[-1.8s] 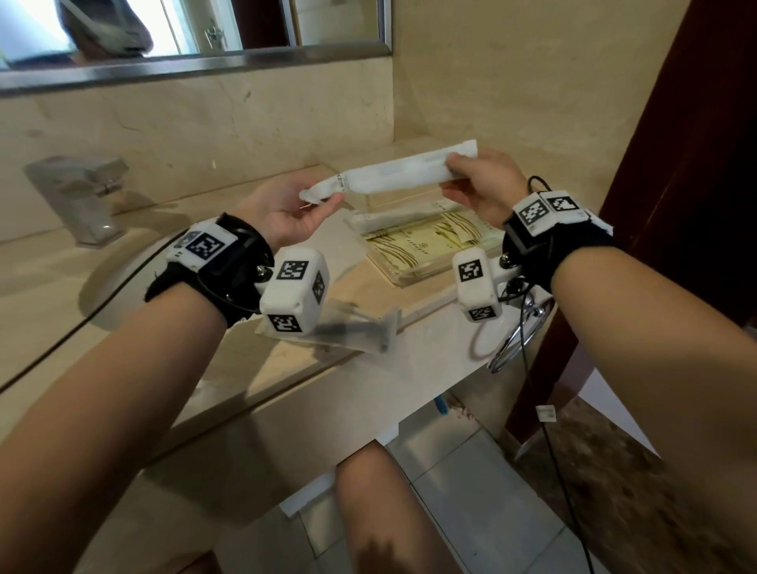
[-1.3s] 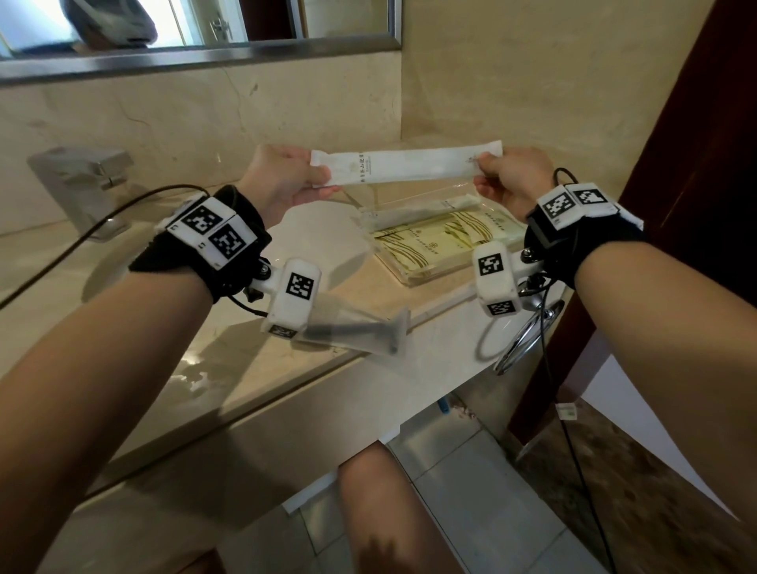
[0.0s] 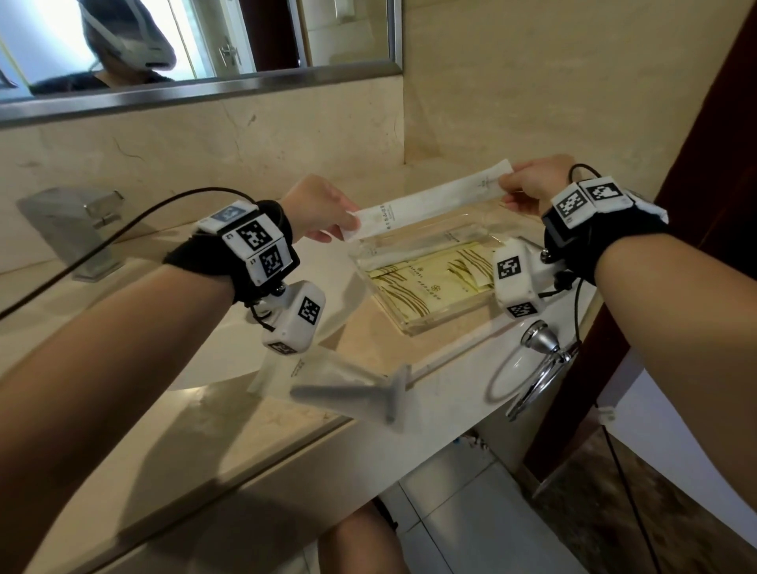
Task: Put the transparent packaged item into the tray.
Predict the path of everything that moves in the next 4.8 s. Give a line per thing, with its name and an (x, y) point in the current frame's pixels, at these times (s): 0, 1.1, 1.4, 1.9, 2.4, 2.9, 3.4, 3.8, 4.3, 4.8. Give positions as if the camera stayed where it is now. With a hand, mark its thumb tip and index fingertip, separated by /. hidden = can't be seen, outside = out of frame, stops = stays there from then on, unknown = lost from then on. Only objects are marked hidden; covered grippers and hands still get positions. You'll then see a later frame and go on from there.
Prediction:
long white toothbrush packet: (428, 202) (405, 184) (406, 149) (434, 148) (443, 200) (413, 236) (420, 239) stops
razor in translucent packet: (334, 386) (334, 386) (334, 386) (334, 386) (334, 386) (334, 386) (334, 386) (334, 386) (344, 381) (364, 288)
left hand: (356, 226)/(358, 222) (345, 169)/(350, 169) (368, 72)/(370, 76) (394, 110)/(390, 115) (369, 244)/(371, 237) (359, 254)/(357, 245) (394, 274)/(403, 278) (378, 359)/(370, 319) (325, 367)/(328, 357) (345, 266)/(361, 276)
right hand: (497, 185)/(498, 180) (480, 169)/(473, 163) (411, 149)/(416, 139) (440, 162)/(441, 163) (464, 194)/(461, 198) (451, 217)/(465, 232) (461, 217)/(455, 219) (472, 241)/(462, 243) (502, 243)/(492, 249) (434, 213)/(422, 240)

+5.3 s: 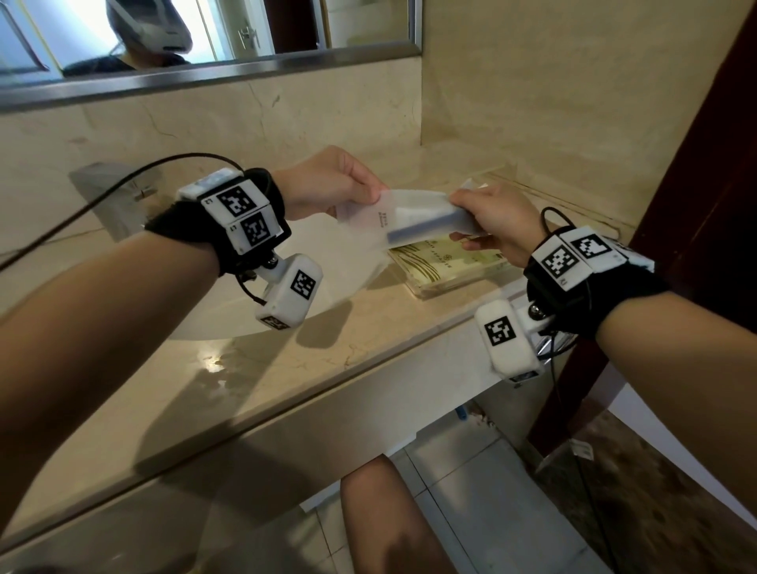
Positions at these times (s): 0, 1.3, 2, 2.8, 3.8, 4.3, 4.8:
razor in translucent packet: (408, 217) (426, 174) (448, 203) (450, 218) stops
small clear vanity kit packet: hidden hidden hidden hidden (561, 187) (535, 176) (488, 161)
left hand: (374, 196)/(388, 189) (439, 184)/(443, 198) (415, 218)/(400, 221) (454, 234)/(454, 210) (475, 185)/(487, 180) (507, 210)/(484, 175) (461, 157)/(465, 156)
right hand: (450, 192)/(448, 206) (452, 205)/(456, 203) (484, 189)/(490, 194) (543, 192)/(528, 183) (547, 196)/(570, 193) (547, 173)/(540, 188) (518, 190)/(515, 189)

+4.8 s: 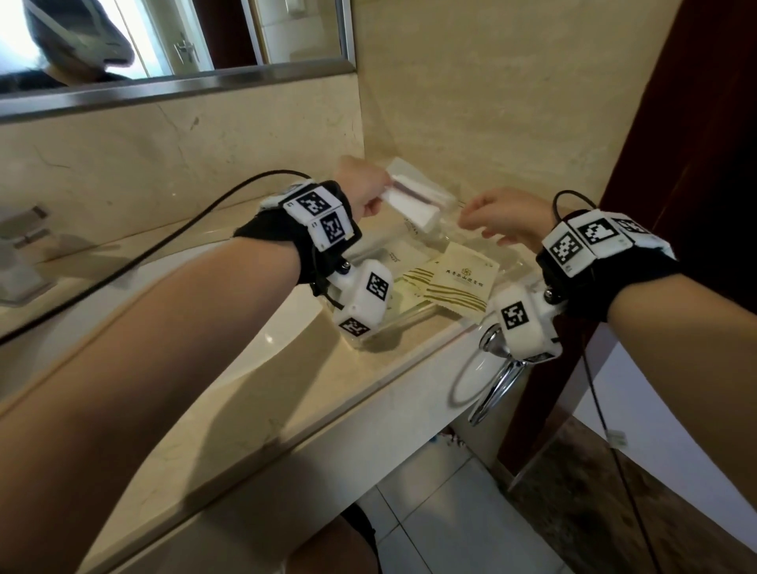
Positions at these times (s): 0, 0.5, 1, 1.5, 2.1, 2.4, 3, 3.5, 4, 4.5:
small clear vanity kit packet: (416, 194) (407, 194) (424, 194) (451, 207) (442, 223) (443, 230) stops
small yellow striped sachet: (461, 281) (454, 280) (448, 274) (454, 275) (454, 275) (454, 275) (438, 281) (436, 278) (430, 280) (474, 239)
left hand: (393, 186)/(395, 186) (374, 186)/(379, 186) (389, 208)/(395, 204) (427, 233)/(429, 232) (422, 231)/(422, 235) (418, 223)/(427, 226) (405, 309)/(397, 296) (373, 323)/(406, 304) (381, 312)/(415, 301) (313, 247)/(315, 244)
right hand: (457, 219)/(455, 217) (468, 251)/(488, 256) (486, 249)/(490, 252) (468, 215)/(477, 225) (460, 226)/(478, 228) (492, 214)/(488, 226) (421, 261)/(415, 245) (435, 254)/(427, 241) (437, 257)/(427, 243) (496, 222)/(493, 218)

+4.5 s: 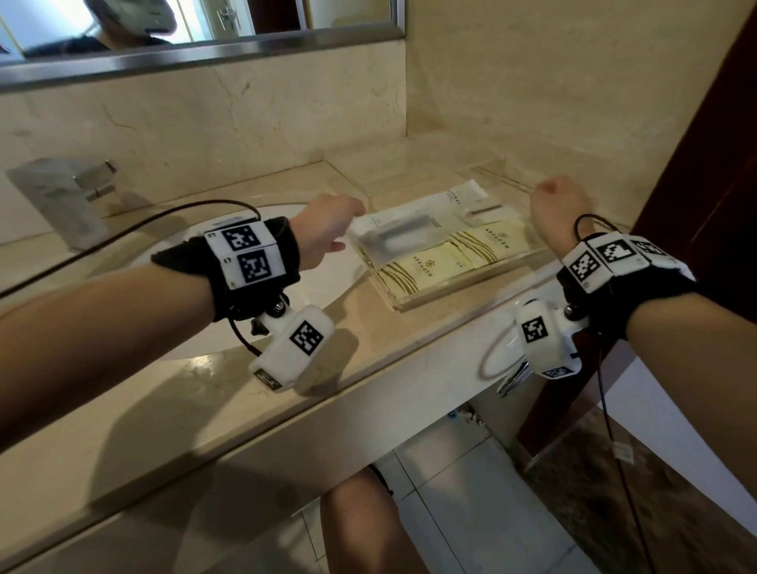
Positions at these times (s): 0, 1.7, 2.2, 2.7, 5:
clear plastic tray: (447, 247) (476, 221) (467, 216) (472, 216) (466, 213)
left hand: (361, 210)/(361, 209) (399, 226)/(406, 222) (394, 228)/(407, 223) (412, 200)/(403, 197) (399, 217)/(406, 228)
right hand: (545, 195)/(541, 191) (565, 215)/(562, 223) (564, 228)/(574, 233) (553, 220)/(561, 218) (547, 190)/(544, 189)

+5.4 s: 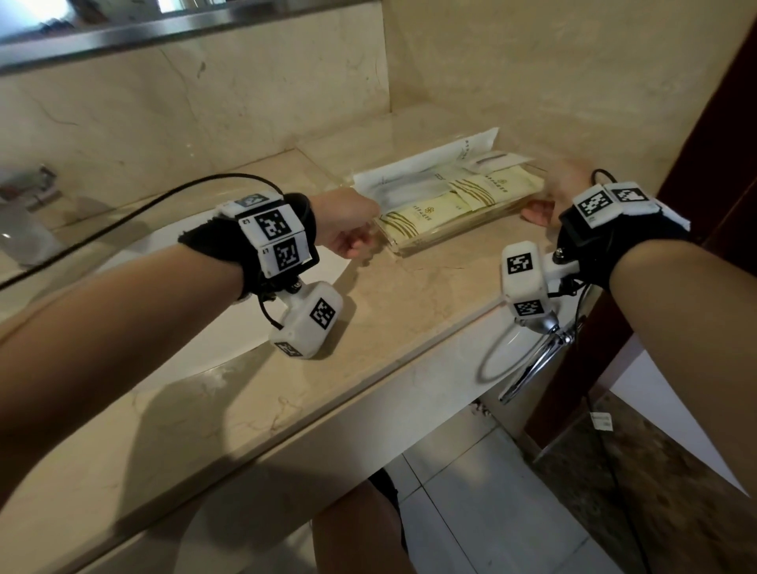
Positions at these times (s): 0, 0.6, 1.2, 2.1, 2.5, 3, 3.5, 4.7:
long white toothbrush packet: (426, 161) (434, 157) (417, 124) (424, 168) (422, 169) (425, 165) (418, 152) (418, 152)
clear plastic tray: (450, 199) (436, 200) (436, 200) (436, 200) (436, 200) (436, 200) (444, 198) (429, 182)
left hand: (373, 216)/(380, 234) (384, 149)/(388, 154) (366, 125)/(372, 133) (403, 177)/(406, 178) (392, 170)/(401, 170) (368, 168)/(390, 167) (379, 215)/(376, 243) (383, 204)/(388, 232)
right hand: (542, 169)/(534, 167) (542, 140)/(545, 140) (469, 101)/(460, 69) (452, 168)/(442, 152) (453, 168)/(442, 161) (481, 152)/(467, 144) (523, 194)/(521, 193) (482, 161)/(487, 156)

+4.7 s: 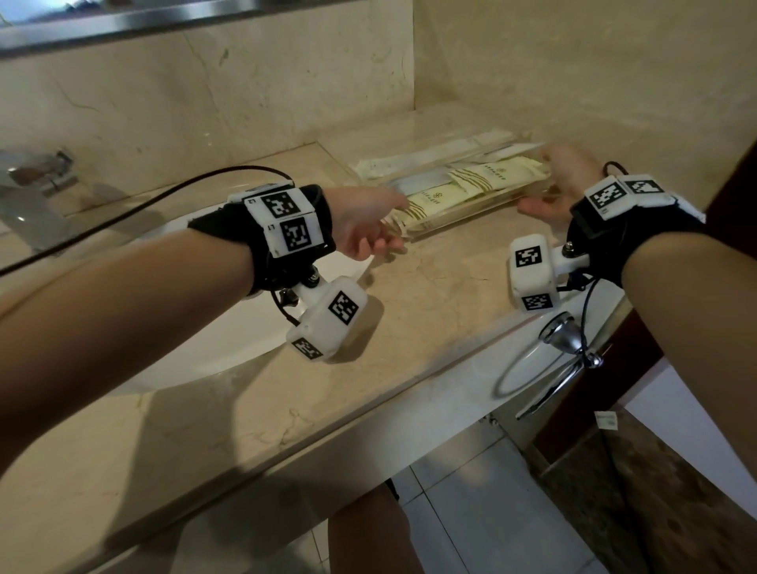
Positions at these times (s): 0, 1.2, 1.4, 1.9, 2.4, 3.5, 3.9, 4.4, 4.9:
small yellow striped sachet: (497, 174) (521, 167) (516, 167) (521, 162) (517, 154) (493, 171) (488, 173) (486, 174) (496, 172)
left hand: (406, 207)/(409, 237) (468, 201)/(471, 186) (464, 202)/(470, 180) (491, 219)/(484, 175) (491, 202)/(487, 165) (458, 237)/(471, 188) (443, 197)/(462, 191) (431, 211)/(462, 207) (429, 232)/(443, 204)
right hand: (513, 165)/(518, 160) (551, 162)/(544, 169) (543, 161)/(538, 169) (543, 163)/(537, 174) (544, 163)/(540, 169) (493, 173)/(517, 156) (489, 183)/(520, 176) (484, 192)/(511, 169) (516, 190)/(519, 190)

